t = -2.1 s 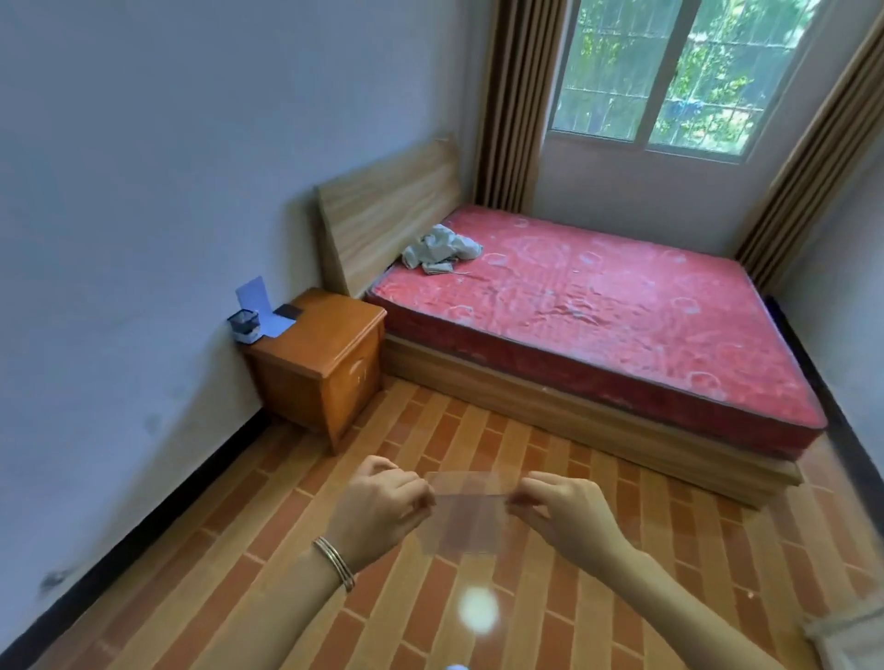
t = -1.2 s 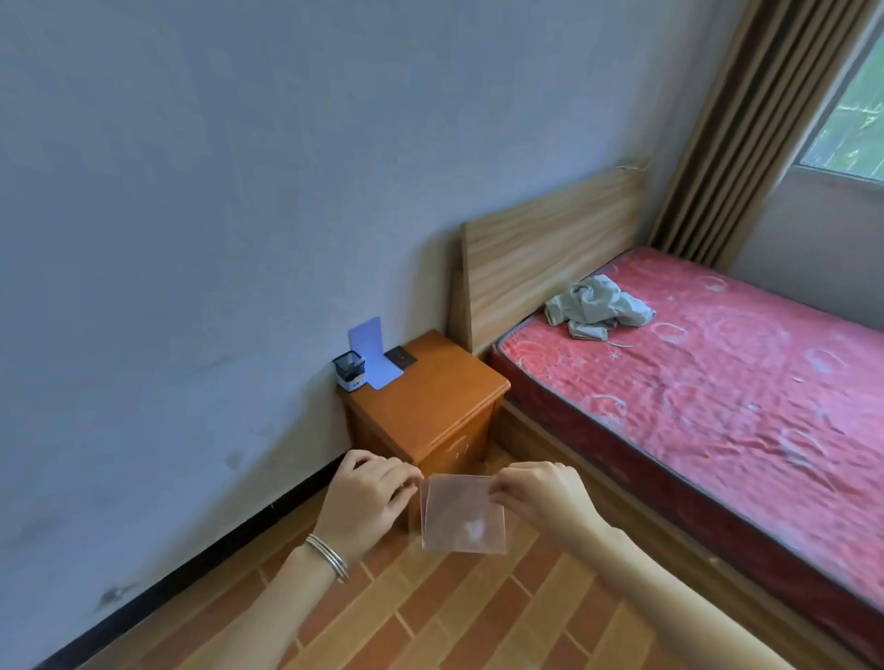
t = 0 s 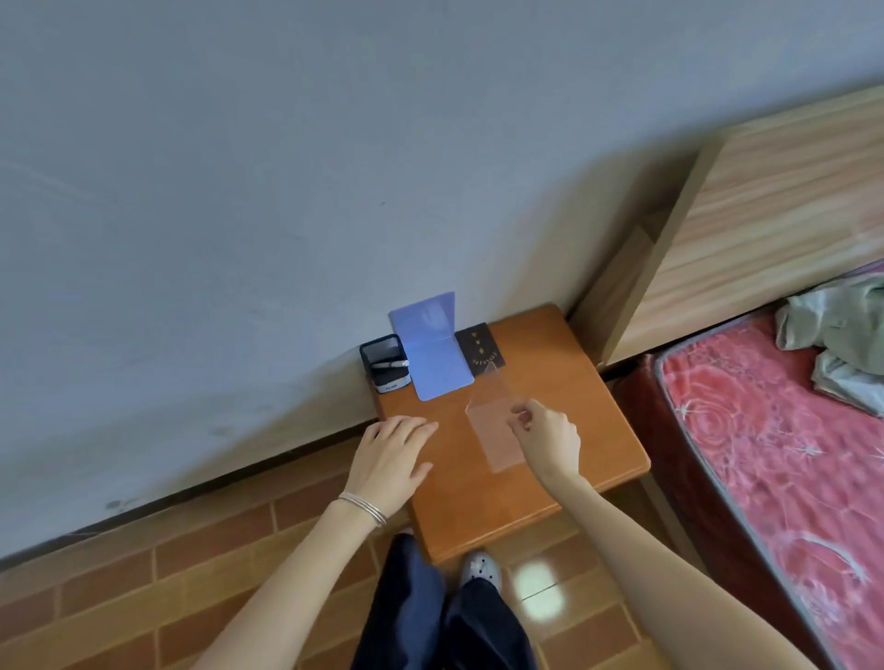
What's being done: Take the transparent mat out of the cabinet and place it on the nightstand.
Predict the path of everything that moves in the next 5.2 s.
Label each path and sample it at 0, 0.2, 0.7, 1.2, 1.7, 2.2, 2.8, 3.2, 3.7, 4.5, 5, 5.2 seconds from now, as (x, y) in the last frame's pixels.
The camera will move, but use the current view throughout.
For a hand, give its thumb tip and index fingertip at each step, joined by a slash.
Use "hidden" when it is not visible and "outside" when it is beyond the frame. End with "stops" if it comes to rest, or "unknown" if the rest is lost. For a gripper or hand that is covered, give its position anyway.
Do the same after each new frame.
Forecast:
transparent plastic mat: (496, 417) (490, 419) (489, 421) (460, 384) (441, 365) (446, 375) (435, 356) (429, 342) (427, 340) (423, 331) stops
left hand: (425, 476)/(431, 432) (429, 469)/(433, 430) (427, 469)/(426, 432) (416, 455)/(412, 415) (419, 449)/(418, 414) (437, 426)/(438, 397) (433, 414)/(429, 385) (437, 408)/(434, 379) (433, 418)/(434, 387) (377, 431)/(365, 394) (503, 339)/(511, 307) (640, 412)/(678, 368)
right hand: (516, 419)/(514, 412) (493, 428)/(495, 425) (486, 401)/(463, 390) (484, 347)/(475, 348) (454, 324)/(451, 315) (489, 369)/(478, 349) (468, 414)/(461, 391) (462, 395)/(455, 377) (468, 401)/(460, 381) (463, 396)/(452, 368) (559, 374)/(578, 326) (674, 464)/(738, 407)

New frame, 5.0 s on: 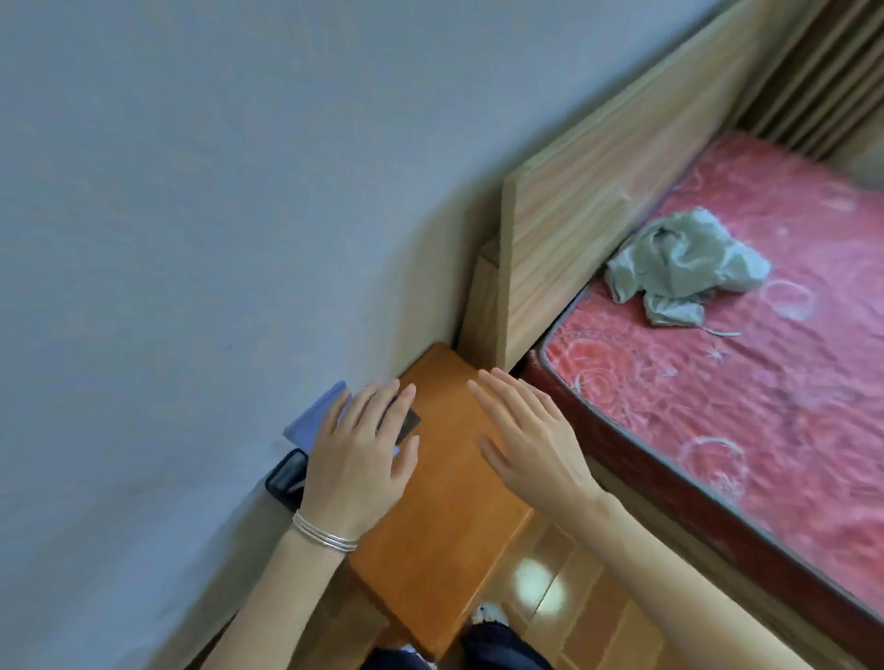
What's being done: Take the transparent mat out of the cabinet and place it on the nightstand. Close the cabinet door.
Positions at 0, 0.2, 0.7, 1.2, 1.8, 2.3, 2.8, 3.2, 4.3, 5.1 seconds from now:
left hand: (414, 432)/(408, 392) (558, 463)/(569, 406) outside unknown
right hand: (476, 437)/(474, 385) (602, 491)/(625, 420) outside unknown

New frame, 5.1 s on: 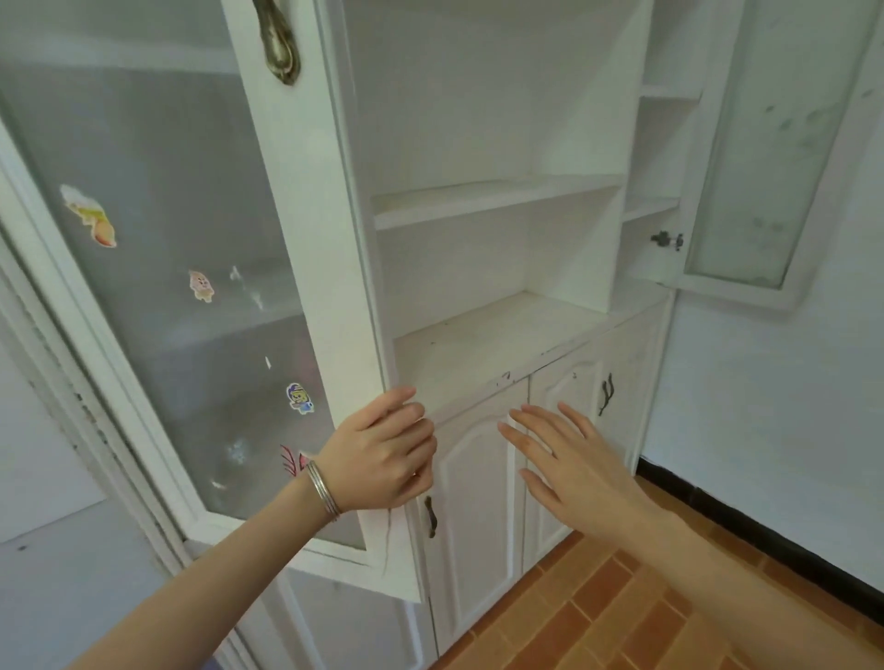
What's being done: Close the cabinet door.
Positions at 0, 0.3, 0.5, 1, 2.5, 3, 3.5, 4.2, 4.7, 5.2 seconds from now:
white-framed glass cabinet door with stickers: (193, 249) (236, 224) (237, 214) (229, 227) hidden hidden hidden hidden hidden hidden
white-framed glass cabinet door with stickers: (776, 138) (776, 138) (776, 138) (776, 138) (776, 138) (776, 138) (776, 138) (799, 147) (796, 150) (729, 146)
left hand: (425, 438)/(409, 439) (437, 368)/(437, 360) (423, 348)/(423, 337) (408, 330)/(405, 321) (729, 350)/(724, 342) (778, 297)/(770, 290) (781, 254)/(778, 245) (759, 243)/(747, 236) (734, 241)/(718, 235) (654, 248)/(640, 242)
right hand: (524, 465)/(508, 427) (538, 406)/(520, 379) (526, 383)/(508, 363) (470, 344)/(456, 328) (790, 356)/(776, 340) (841, 301)/(827, 287) (837, 239)/(827, 227) (807, 224)/(792, 221) (789, 235)/(772, 236) (690, 245)/(678, 246)

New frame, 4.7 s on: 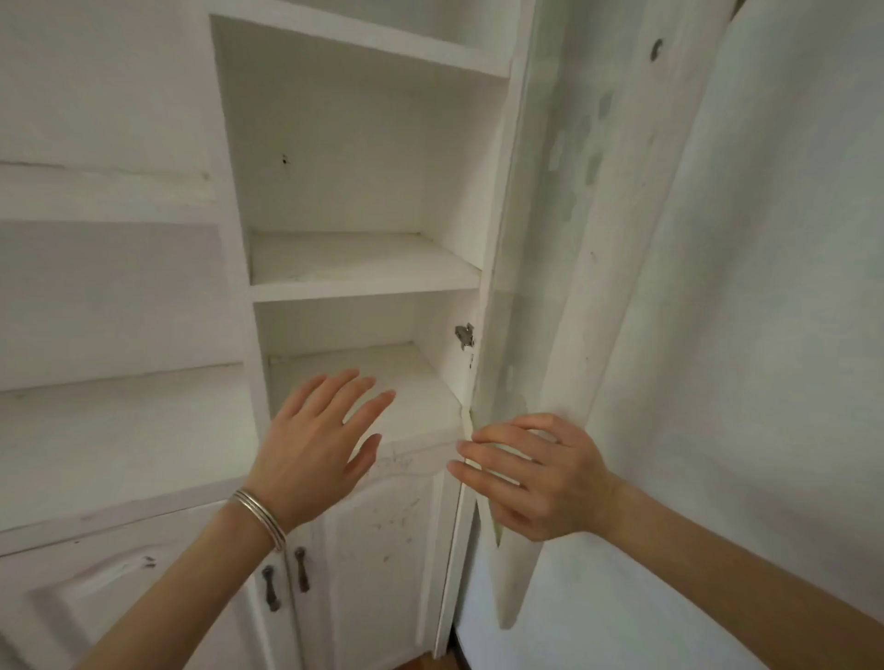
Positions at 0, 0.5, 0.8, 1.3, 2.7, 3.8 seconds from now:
white-framed glass cabinet door with stickers: (573, 228) (392, 180) (364, 168) (366, 178) (360, 178) (370, 177)
left hand: (374, 432)/(380, 397) (134, 402)/(155, 369) (80, 352)/(109, 321) (114, 265)/(130, 212) (136, 247)/(128, 193) (135, 266)/(132, 199)
right hand: (487, 468)/(452, 453) (233, 416)/(225, 406) (220, 374)/(212, 363) (210, 350)/(203, 337) (209, 337)/(217, 325) (214, 334)/(232, 330)

